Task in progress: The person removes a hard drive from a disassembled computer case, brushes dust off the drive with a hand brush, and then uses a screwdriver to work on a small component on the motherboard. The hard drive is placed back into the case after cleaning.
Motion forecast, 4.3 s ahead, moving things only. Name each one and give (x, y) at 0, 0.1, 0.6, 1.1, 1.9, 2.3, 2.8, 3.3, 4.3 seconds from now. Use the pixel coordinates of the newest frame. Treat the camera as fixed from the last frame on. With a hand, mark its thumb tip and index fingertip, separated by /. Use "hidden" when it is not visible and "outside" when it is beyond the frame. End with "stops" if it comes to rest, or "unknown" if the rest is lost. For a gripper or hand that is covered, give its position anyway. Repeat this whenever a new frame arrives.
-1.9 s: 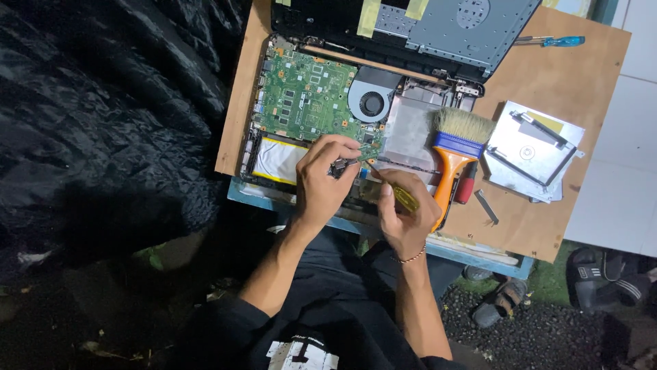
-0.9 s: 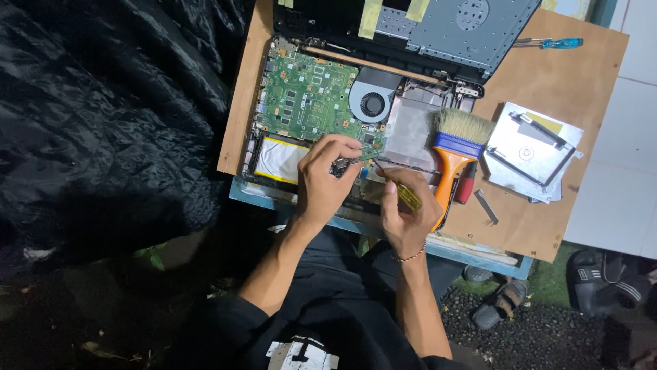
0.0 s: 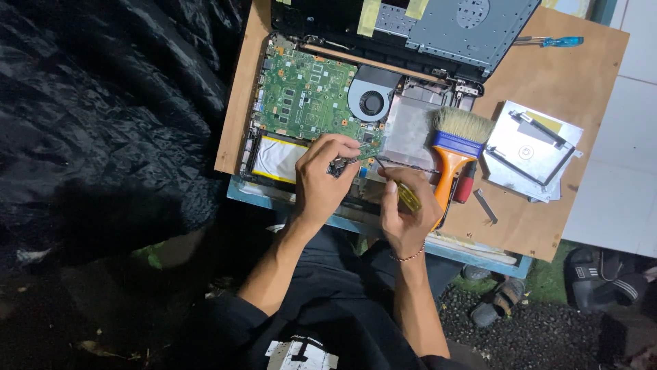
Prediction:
right hand: (392, 179)/(387, 174) (389, 181)/(384, 176) (381, 184)/(374, 177) (385, 183)/(379, 176) (385, 184)/(380, 177) (387, 183)/(382, 176) (389, 184)/(382, 179) (385, 182)/(380, 175) (401, 179)/(395, 172)

